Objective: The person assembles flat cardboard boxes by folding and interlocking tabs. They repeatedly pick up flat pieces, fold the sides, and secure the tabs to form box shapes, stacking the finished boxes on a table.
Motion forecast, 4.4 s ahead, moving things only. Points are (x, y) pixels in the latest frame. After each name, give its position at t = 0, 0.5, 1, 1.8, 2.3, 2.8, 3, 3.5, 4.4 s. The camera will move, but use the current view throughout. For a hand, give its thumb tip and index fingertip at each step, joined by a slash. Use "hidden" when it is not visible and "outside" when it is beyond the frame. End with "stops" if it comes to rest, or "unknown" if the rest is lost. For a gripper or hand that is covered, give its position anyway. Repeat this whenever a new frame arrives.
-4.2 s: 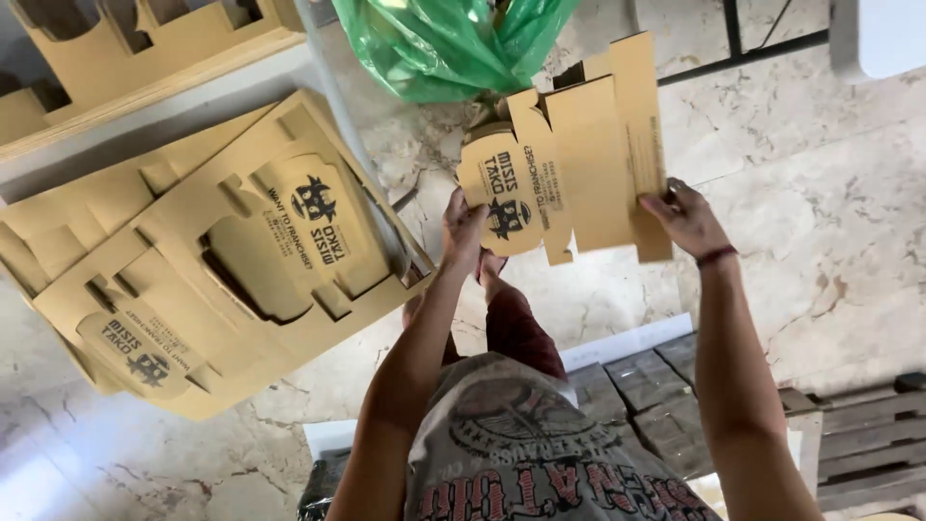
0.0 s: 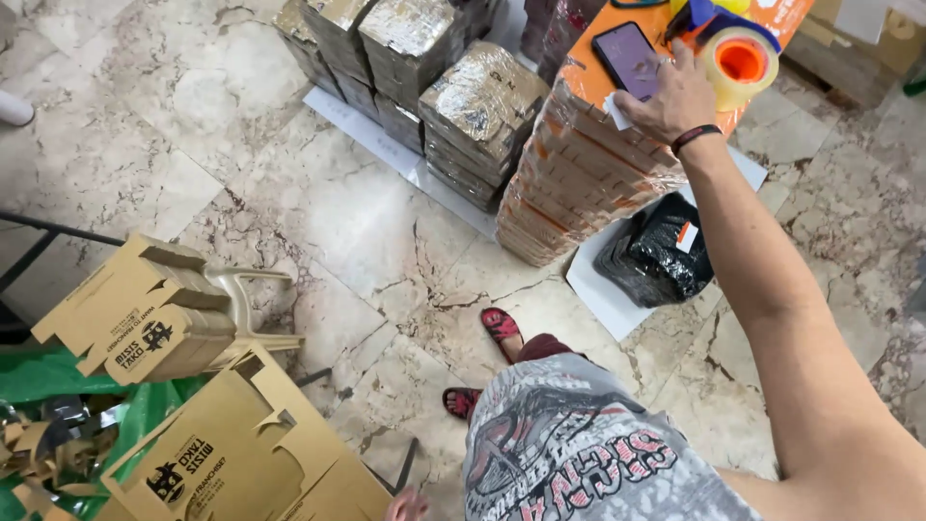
black smartphone: (631, 61) (624, 65) (530, 137) (467, 261) (454, 270) (443, 270) stops
left hand: (419, 489)/(414, 481) (457, 415)/(441, 405) (511, 200)/(507, 162) (440, 295)/(419, 257) (428, 305)/(407, 268) (445, 333)/(397, 271) stops
right hand: (616, 93)/(640, 69) (609, 94)/(656, 50) (523, 191)/(555, 92) (497, 229)/(458, 246) (495, 238)/(454, 233) (476, 290)/(454, 245) (475, 284)/(449, 243) (461, 299)/(433, 251) (481, 331)/(445, 250)

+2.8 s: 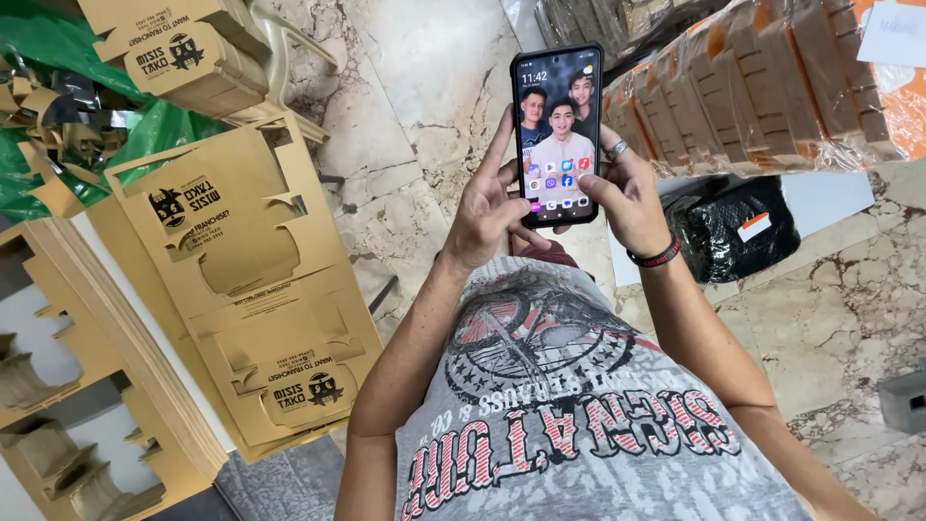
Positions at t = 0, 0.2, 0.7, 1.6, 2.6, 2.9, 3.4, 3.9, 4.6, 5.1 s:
black smartphone: (557, 137) (555, 139) (557, 138) (553, 136) (638, 107) outside hidden hidden hidden hidden
large printed die-cut cardboard sheet: (246, 287) (246, 287) (246, 287) (246, 287) (246, 287) (246, 287) (246, 287) (246, 287) (247, 307) (247, 308)
left hand: (527, 209)/(507, 112) (526, 212)/(506, 114) (526, 213)/(507, 112) (520, 207)/(504, 110) (595, 180)/(603, 107) (623, 238)/(633, 180) (371, 335)/(363, 323) (341, 386)/(338, 393) (371, 398)/(385, 397) (406, 380)/(411, 375)
right hand: (580, 179)/(580, 113) (586, 171)/(577, 109) (573, 182)/(566, 108) (558, 225)/(570, 115) (589, 164)/(674, 75) (878, 6)/outside (610, 100)/(624, 84) (311, 161)/(346, 163) (235, 111)/(239, 101) (186, 118)/(193, 113)

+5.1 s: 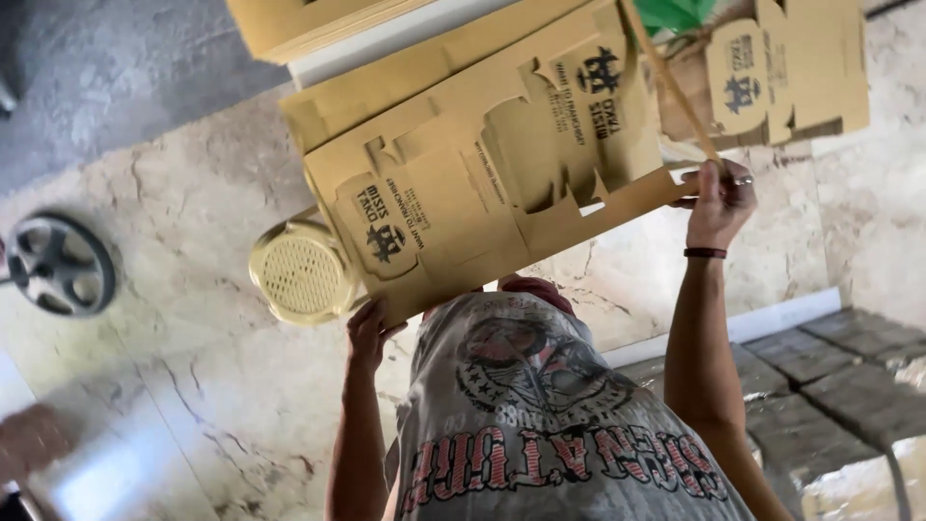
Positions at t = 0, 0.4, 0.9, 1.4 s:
large printed die-cut cardboard sheet: (492, 166) (502, 167) (458, 163) (478, 168)
left hand: (386, 298)/(387, 294) (413, 285)/(415, 270) (359, 291)/(352, 279) (371, 280)/(327, 273)
right hand: (710, 158)/(713, 164) (741, 166)/(743, 170) (699, 162)/(694, 172) (638, 200)/(621, 213)

